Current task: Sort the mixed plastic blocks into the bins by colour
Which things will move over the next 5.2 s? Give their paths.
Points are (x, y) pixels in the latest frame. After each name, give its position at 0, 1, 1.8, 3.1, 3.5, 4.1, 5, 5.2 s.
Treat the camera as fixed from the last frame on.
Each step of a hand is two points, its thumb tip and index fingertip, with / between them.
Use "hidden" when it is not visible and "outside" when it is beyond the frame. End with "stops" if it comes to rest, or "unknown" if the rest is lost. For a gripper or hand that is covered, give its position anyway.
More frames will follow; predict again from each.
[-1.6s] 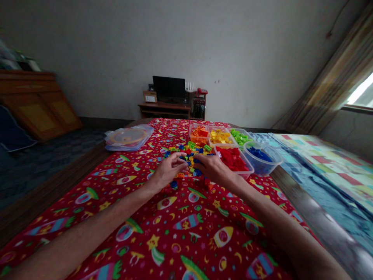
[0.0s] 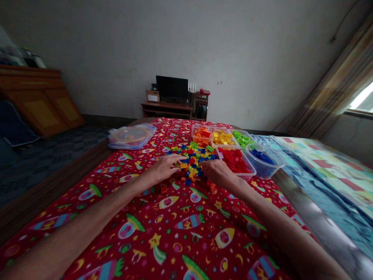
yellow plastic block: (184, 166) (186, 165) (194, 166) hidden (215, 135) hidden hidden hidden
left hand: (180, 169)/(187, 160) (186, 167)/(186, 161) (193, 168)/(193, 169) (170, 164)/(180, 162) (171, 164)/(180, 163) (173, 163)/(181, 162) (173, 167)/(182, 167) (173, 168)/(182, 167)
right hand: (205, 170)/(202, 173) (197, 169)/(197, 171) (198, 172)/(196, 170) (228, 130)/(226, 130) (216, 132)/(214, 136) (196, 170)/(188, 171) (191, 167)/(191, 166) (196, 164)/(193, 162)

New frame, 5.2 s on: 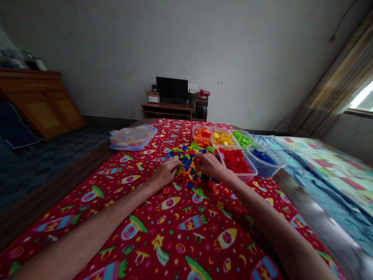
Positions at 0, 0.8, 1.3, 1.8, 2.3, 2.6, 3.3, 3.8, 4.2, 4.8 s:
left hand: (175, 168)/(184, 168) (176, 167)/(183, 168) (175, 167)/(179, 171) (176, 166)/(182, 167) (178, 165)/(184, 167) (178, 166)/(183, 168) (183, 174)/(187, 169) (187, 167)/(187, 159) (186, 173)/(191, 164) (187, 170)/(190, 156)
right hand: (197, 165)/(195, 162) (207, 174)/(208, 175) (193, 183)/(192, 178) (191, 173)/(191, 174) (205, 157)/(210, 168) (226, 155)/(224, 160) (195, 180)/(192, 183) (195, 171)/(194, 173) (194, 169)/(194, 172) (193, 171)/(196, 175)

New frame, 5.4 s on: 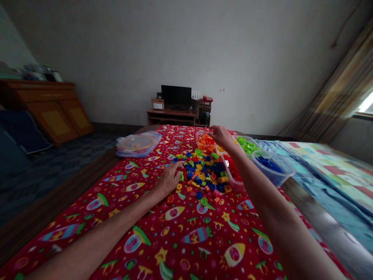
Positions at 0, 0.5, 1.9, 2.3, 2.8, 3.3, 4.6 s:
left hand: (178, 171)/(185, 163) (178, 171)/(186, 165) (184, 168)/(187, 168) (174, 166)/(179, 163) (177, 170)/(182, 166) (181, 168)/(180, 158) (175, 166)/(175, 158)
right hand: (210, 133)/(208, 130) (195, 180)/(193, 183) (196, 169)/(198, 173) (207, 135)/(208, 135) (193, 165)/(193, 171) (188, 169)/(186, 165) (197, 173)/(193, 173)

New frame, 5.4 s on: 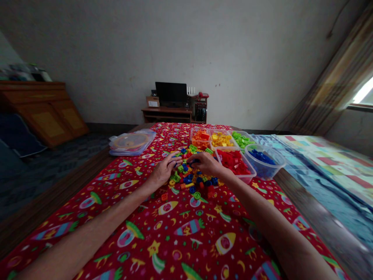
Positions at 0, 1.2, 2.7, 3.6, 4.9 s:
left hand: (178, 159)/(181, 152) (197, 196)/(207, 192) (183, 168)/(180, 158) (184, 171)/(184, 166) (173, 184)/(180, 164)

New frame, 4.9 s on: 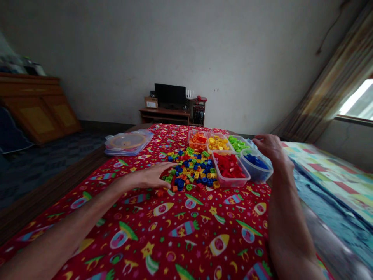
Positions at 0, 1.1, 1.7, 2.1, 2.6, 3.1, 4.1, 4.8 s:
left hand: (170, 185)/(177, 166) (175, 179)/(180, 171) (172, 177)/(179, 170) (174, 177)/(179, 170) (173, 177)/(179, 170) (170, 176)/(179, 166) (173, 174)/(179, 163) (172, 174)/(180, 164)
right hand: (255, 140)/(253, 139) (188, 179)/(180, 179) (182, 181)/(180, 179) (216, 148)/(215, 149) (231, 143)/(227, 146) (190, 173)/(192, 168) (198, 168)/(189, 161) (199, 163)/(193, 159)

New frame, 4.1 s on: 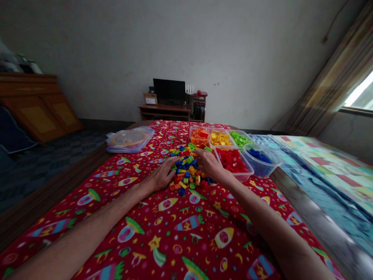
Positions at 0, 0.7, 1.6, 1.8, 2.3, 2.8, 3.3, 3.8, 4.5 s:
right hand: (200, 163)/(191, 157) (201, 159)/(195, 155) (210, 154)/(206, 156) (194, 169)/(188, 166) (199, 168)/(190, 159) (244, 135)/(245, 137) (213, 153)/(210, 157) (194, 171)/(188, 172) (196, 166)/(188, 161)

